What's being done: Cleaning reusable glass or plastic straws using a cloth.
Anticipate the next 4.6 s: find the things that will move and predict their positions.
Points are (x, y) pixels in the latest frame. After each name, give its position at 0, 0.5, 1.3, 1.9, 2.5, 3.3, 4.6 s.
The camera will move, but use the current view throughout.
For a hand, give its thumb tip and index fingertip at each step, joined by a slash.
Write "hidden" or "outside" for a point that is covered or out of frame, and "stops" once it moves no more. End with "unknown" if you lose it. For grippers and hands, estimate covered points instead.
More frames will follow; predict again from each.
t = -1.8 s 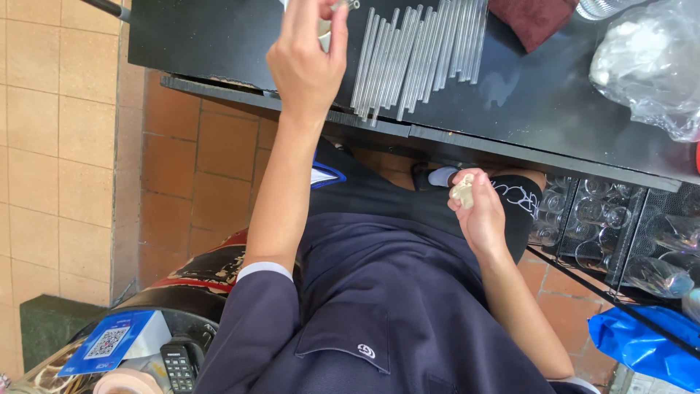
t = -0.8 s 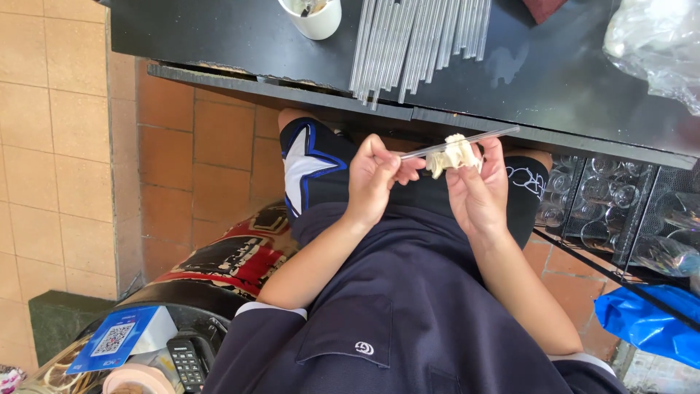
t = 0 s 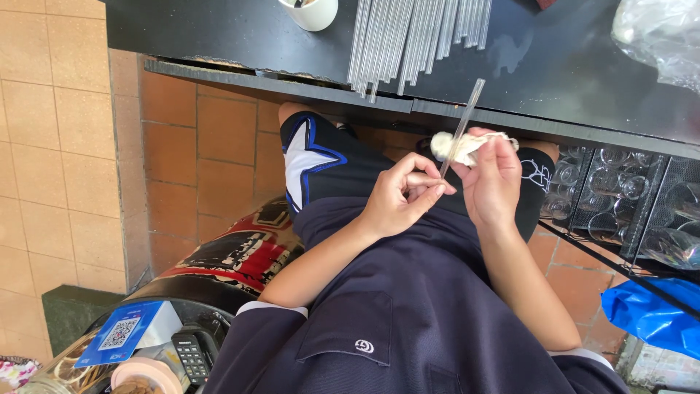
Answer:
small cream cloth: (462, 147) (457, 156) (560, 123) (496, 150) (536, 136) (561, 129) (468, 167)
clear straw: (462, 129) (457, 138) (486, 156) (485, 155) (483, 166) (486, 161) (476, 136)
left hand: (442, 187)/(433, 179) (446, 193)/(438, 188) (440, 188)/(433, 200) (450, 186)/(435, 196) (450, 192)/(438, 202) (446, 191)/(435, 195) (446, 186)/(442, 184)
right hand: (487, 141)/(469, 136) (472, 157)/(461, 147) (546, 118)/(535, 91) (513, 127)/(499, 102) (541, 119)/(543, 92) (551, 113)/(526, 129) (460, 154)/(444, 172)

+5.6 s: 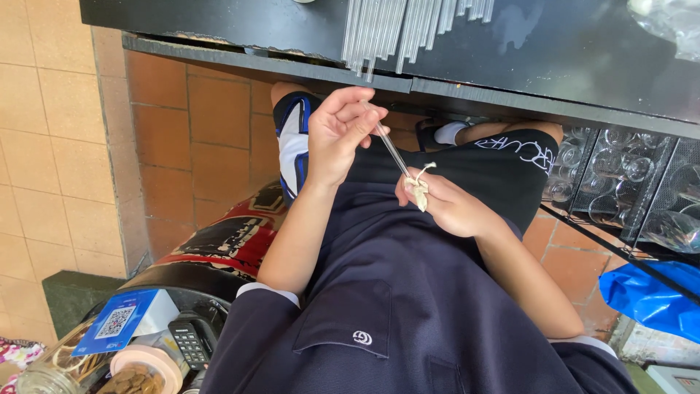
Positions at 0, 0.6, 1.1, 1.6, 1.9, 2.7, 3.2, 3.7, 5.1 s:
small cream cloth: (418, 190) (429, 181) (419, 195) (455, 146) (434, 166) (420, 153) (418, 164) (434, 155) (444, 162)
clear straw: (392, 148) (416, 166) (382, 157) (382, 155) (421, 162) (414, 154) (393, 145) (416, 150) (316, 23)
left hand: (372, 112)/(370, 91) (408, 151)/(409, 133) (352, 122)/(346, 104) (349, 123)/(345, 105) (419, 156)/(420, 141) (413, 142)/(412, 129) (379, 114)/(374, 101) (405, 129)/(402, 114) (296, 64)/(284, 75)
right hand: (404, 185)/(406, 202) (413, 174)/(412, 195) (408, 194)/(411, 208) (440, 150)/(428, 163) (424, 163)/(400, 148) (423, 148)/(406, 173) (411, 167)/(413, 189) (430, 157)/(419, 181) (438, 159)/(424, 176)

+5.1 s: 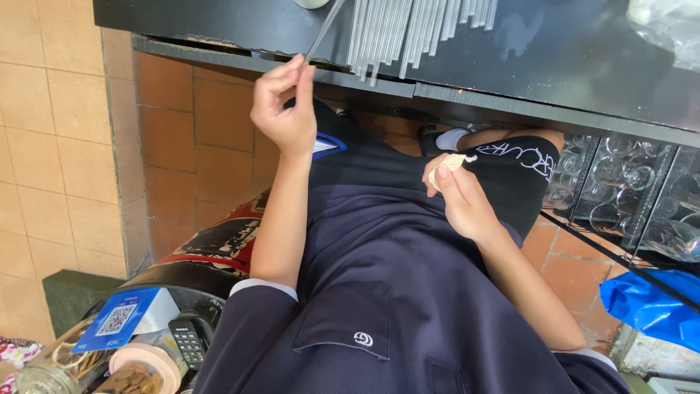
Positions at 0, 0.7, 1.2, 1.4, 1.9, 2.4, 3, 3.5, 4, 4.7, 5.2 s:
small cream cloth: (447, 167) (446, 169) (445, 170) (448, 170) (453, 166) (446, 140) (491, 152) (509, 149) (539, 131) (542, 136) (532, 136)
clear straw: (325, 27) (345, 17) stops
clear straw: hidden hidden hidden hidden outside (440, 136) (498, 133) (495, 137) (509, 139) (510, 143) (500, 144)
left hand: (304, 66)/(292, 76) (342, 51)/(332, 44) unknown
right hand: (441, 164)/(427, 181) (444, 165)/(424, 180) (446, 165)/(424, 178) (450, 163)/(426, 176) (456, 156)/(432, 149) (463, 148)/(468, 144) (480, 151)/(493, 142) (478, 138)/(473, 126) (548, 122)/(512, 121) (552, 122)/(520, 127) (541, 122)/(511, 129)

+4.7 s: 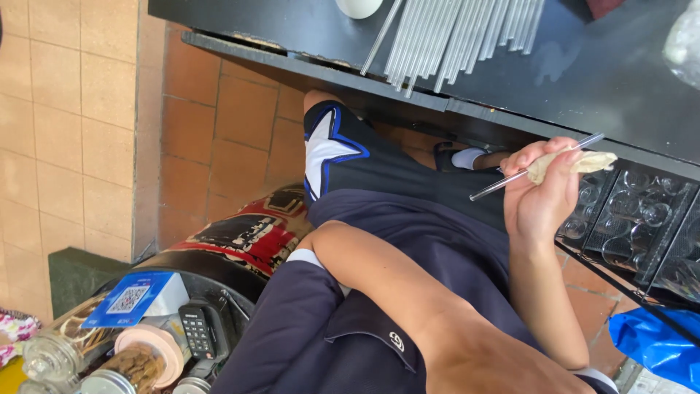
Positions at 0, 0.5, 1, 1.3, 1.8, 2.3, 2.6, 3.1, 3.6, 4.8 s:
small cream cloth: (569, 164) (558, 162) (546, 162) (559, 169) (591, 149) (567, 154) (562, 149) (521, 163) (520, 150) (498, 151)
clear straw: (536, 167) (526, 167) (517, 169) (538, 170) (555, 160) (532, 168) (525, 166) (518, 152) (507, 143) (496, 141)
left hand: (522, 393)/(531, 378) outside outside (513, 230)/(508, 203) (481, 208)/(480, 210) (491, 207)/(475, 215) (485, 204)/(472, 214) (481, 197)/(475, 209) (472, 189)/(466, 199) (466, 180)/(463, 188)
right hand: (580, 151)/(548, 153) (569, 150)/(538, 154) (556, 151)/(526, 156) (568, 160)/(535, 160) (594, 140)/(551, 137) (586, 146)/(549, 117) (576, 140)/(536, 111) (535, 153)/(497, 130) (487, 161)/(477, 146) (517, 152)/(503, 131)

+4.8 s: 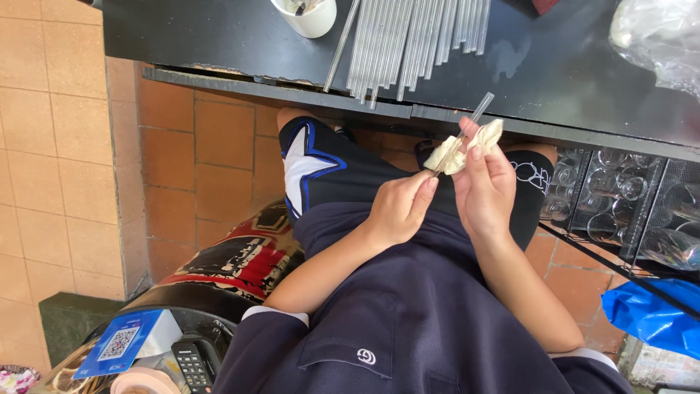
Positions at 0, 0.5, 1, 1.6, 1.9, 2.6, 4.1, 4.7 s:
small cream cloth: (463, 148) (464, 152) (509, 139) (516, 135) (565, 114) (548, 132) (510, 131) (463, 171)
clear straw: (459, 138) (478, 151) (484, 165) (487, 163) (491, 166) (487, 157) (474, 161) (449, 165)
left hand: (434, 180)/(434, 187) (449, 191)/(441, 192) (456, 197)/(442, 200) (452, 194)/(449, 193) (453, 199)/(439, 208) (451, 195)/(441, 202) (451, 194)/(437, 205) (423, 161)/(430, 149)
right hand: (480, 147)/(466, 126) (461, 152)/(458, 142) (514, 132)/(495, 132) (488, 153)/(476, 144) (554, 125)/(524, 137) (565, 135)/(532, 103) (508, 136)/(468, 131) (463, 176)/(445, 189)

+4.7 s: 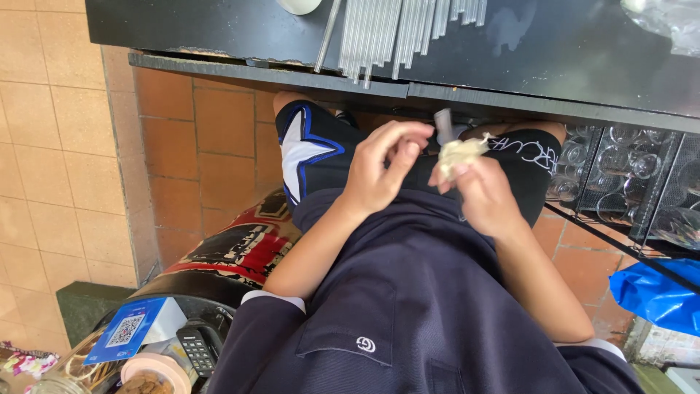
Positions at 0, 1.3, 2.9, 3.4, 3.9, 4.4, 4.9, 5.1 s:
small cream cloth: (462, 154) (442, 171) (439, 174) (453, 161) (483, 134) (487, 151) (464, 146) (491, 136)
clear straw: (446, 148) (303, 40) (329, 27) stops
clear straw: hidden hidden hidden (397, 95) (478, 124) (487, 136) (475, 135) (485, 143)
left hand: (418, 145)/(426, 133) (276, 80)/(273, 81) outside (333, 138)/(325, 135) (433, 167)/(425, 157) (435, 170)/(446, 167) (442, 185)/(440, 177) (445, 186)/(445, 180)
right hand: (461, 160)/(443, 174) (440, 178)/(432, 187) (441, 173)/(447, 166) (459, 153)/(464, 145) (489, 142)/(490, 138) (532, 129)/(476, 129) (462, 135)/(458, 118) (496, 121)/(492, 93)

